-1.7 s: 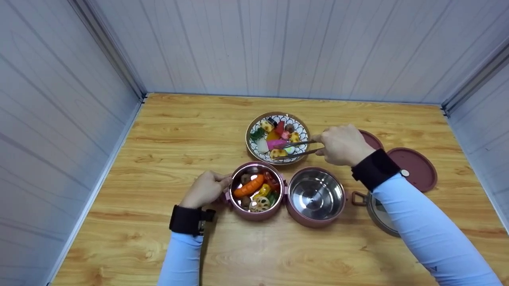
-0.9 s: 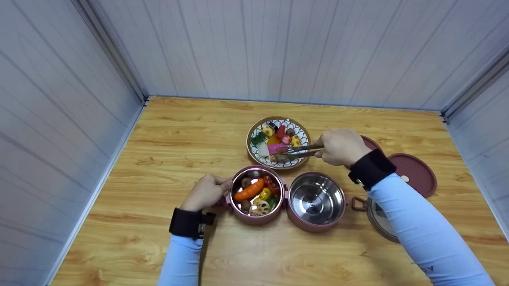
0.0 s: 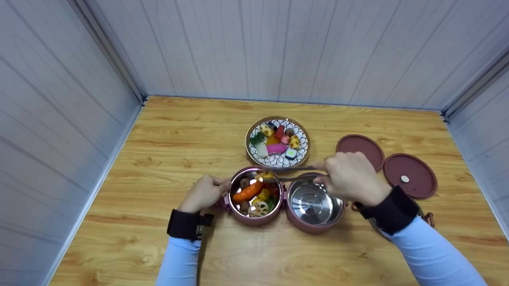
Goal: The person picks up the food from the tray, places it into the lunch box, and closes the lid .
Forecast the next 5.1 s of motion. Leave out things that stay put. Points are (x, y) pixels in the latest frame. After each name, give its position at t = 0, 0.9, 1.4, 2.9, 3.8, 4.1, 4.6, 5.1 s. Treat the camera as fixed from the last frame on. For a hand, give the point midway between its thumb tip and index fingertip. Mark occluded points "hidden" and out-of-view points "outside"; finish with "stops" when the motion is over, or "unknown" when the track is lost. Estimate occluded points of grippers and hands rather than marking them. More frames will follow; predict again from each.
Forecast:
metal tongs: (296, 173) (299, 170) (315, 157) (331, 157) (334, 201) (337, 196) (352, 161) (320, 148)
yellow lotus root slice: (266, 176) (261, 194) stops
sushi roll with green center: (291, 154) (291, 154) (291, 154) (305, 148) (310, 192) stops
right hand: (309, 172) (310, 171) (324, 158) (344, 163) (351, 207) (353, 202) (362, 171) (328, 154)

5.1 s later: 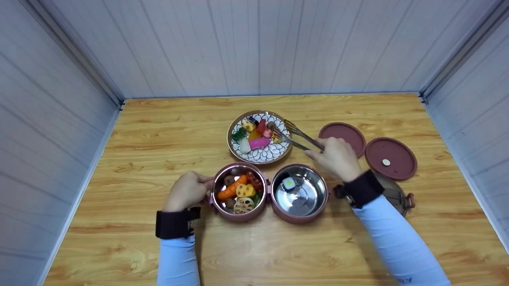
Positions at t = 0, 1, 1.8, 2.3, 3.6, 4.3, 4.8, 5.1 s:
metal tongs: (300, 139) (307, 141) (335, 195) (327, 199) (337, 182) (295, 144) (281, 140) (281, 141)
yellow spotted food block: (277, 136) (287, 124) (311, 171) (304, 179) stops
left hand: (213, 180) (213, 180) (213, 181) (213, 180) (212, 178) (220, 139) (227, 138) (228, 137)
right hand: (308, 145) (313, 148) (343, 204) (337, 210) (348, 196) (304, 144) (290, 139) (289, 140)

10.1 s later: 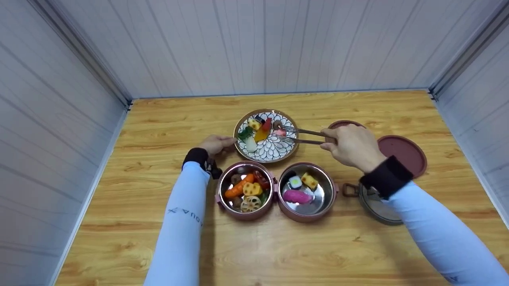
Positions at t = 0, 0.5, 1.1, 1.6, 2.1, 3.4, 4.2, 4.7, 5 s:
metal tongs: (307, 137) (332, 175) (319, 191) (319, 189) (326, 168) (302, 129) (343, 194) stops
small pink food piece: (280, 133) (299, 167) (289, 183) stops
brown meatball: (277, 125) (277, 125) (277, 125) (277, 125) (277, 125) (281, 124) (310, 183) (305, 186) (304, 187)
right hand: (318, 138) (348, 178) (336, 194) (334, 192) (341, 171) (312, 131) (363, 201) (354, 203) (356, 201)

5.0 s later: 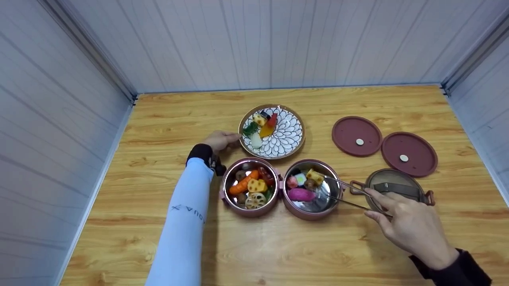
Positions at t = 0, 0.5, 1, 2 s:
metal tongs: (346, 193) (346, 170) (314, 135) (299, 126)
right hand: (363, 200) (363, 179) (328, 139) (307, 126)

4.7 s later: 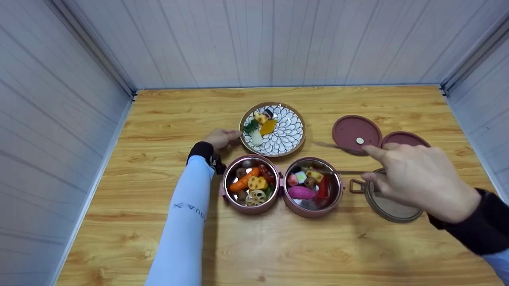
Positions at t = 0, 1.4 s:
metal tongs: (347, 161) (289, 125)
right hand: (361, 161) (297, 123)

